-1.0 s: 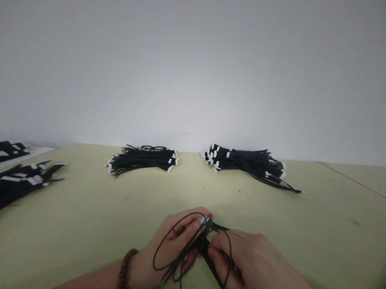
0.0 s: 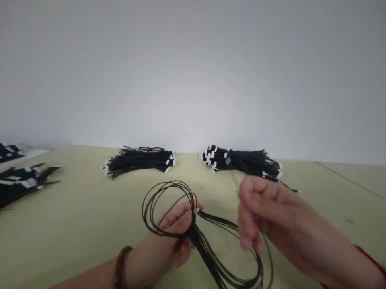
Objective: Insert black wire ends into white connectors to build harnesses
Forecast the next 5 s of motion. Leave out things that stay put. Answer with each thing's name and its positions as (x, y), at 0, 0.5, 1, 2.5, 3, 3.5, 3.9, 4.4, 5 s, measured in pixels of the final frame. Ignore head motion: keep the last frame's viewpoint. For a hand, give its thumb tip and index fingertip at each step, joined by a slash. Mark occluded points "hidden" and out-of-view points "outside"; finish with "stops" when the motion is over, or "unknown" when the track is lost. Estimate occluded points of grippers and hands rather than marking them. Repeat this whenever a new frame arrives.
black wire harness with white connector: (192, 228) (193, 229) (193, 230) (193, 225) (198, 240) (194, 225) (195, 231) (196, 233) (199, 237)
left hand: (195, 211)/(200, 209) (194, 213)/(200, 211) (194, 215)/(200, 212) (197, 209)/(199, 204) (201, 226)/(210, 226) (197, 208)/(199, 206) (197, 215)/(202, 212) (197, 217)/(204, 216) (205, 223)/(213, 223)
right hand: (242, 189)/(249, 204) (226, 243)/(229, 261) (227, 239)/(231, 259) unknown

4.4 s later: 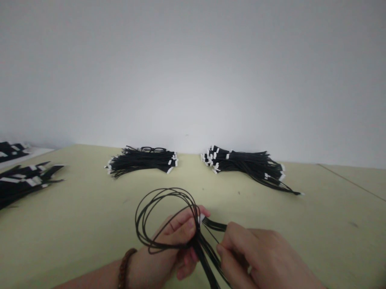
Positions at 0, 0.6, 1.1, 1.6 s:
left hand: (198, 219)/(205, 218) (206, 225)/(214, 225) (208, 227)/(214, 234) (196, 217)/(205, 218)
right hand: (230, 246)/(234, 267) (227, 244)/(223, 263) (228, 251)/(218, 263) (229, 243)/(229, 274)

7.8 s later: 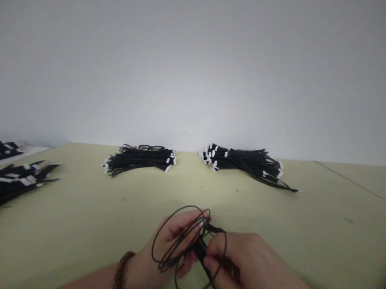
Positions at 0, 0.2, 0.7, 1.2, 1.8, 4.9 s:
black wire harness with white connector: (199, 241) (200, 239) (197, 232) (197, 240) (197, 242) (200, 242)
left hand: (204, 227)/(210, 223) (206, 224)/(211, 224) (198, 213)/(203, 213) (197, 223)/(207, 221) (197, 227)/(208, 224) (204, 229)/(210, 224)
right hand: (218, 254)/(212, 274) (224, 253)/(217, 266) (303, 158)/(286, 170) (220, 252)/(228, 265) (228, 256)/(231, 269) (222, 258)/(220, 275)

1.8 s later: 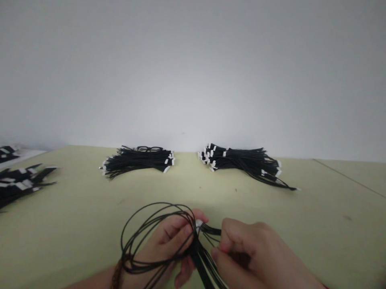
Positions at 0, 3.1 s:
right hand: (226, 256)/(229, 269) (221, 258)/(219, 276)

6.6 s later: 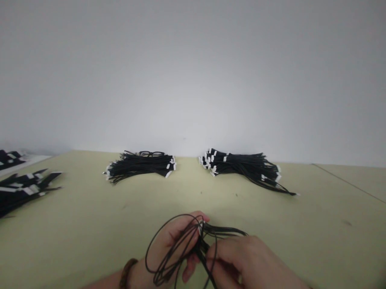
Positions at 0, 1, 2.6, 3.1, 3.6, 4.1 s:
black wire harness with white connector: (200, 241) (197, 236) (201, 245) (198, 239) (186, 220) (192, 229)
left hand: (202, 232)/(209, 223) (203, 221)/(209, 221) (205, 227)/(213, 237) (203, 224)/(207, 227) (190, 204)/(191, 200) (193, 214)/(197, 209)
right hand: (218, 263)/(213, 283) (232, 262)/(229, 279) (227, 265)/(218, 276) outside unknown

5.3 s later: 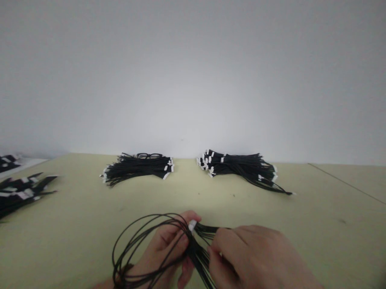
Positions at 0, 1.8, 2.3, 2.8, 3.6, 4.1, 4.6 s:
black wire harness with white connector: (191, 243) (186, 230) (194, 253) (195, 246) (190, 238) (189, 242) (193, 245)
left hand: (190, 233)/(200, 222) (189, 214)/(191, 207) (197, 238)/(203, 230) (192, 231)/(201, 225) (190, 224)/(196, 216) (187, 229)/(196, 219) (190, 233)/(202, 224)

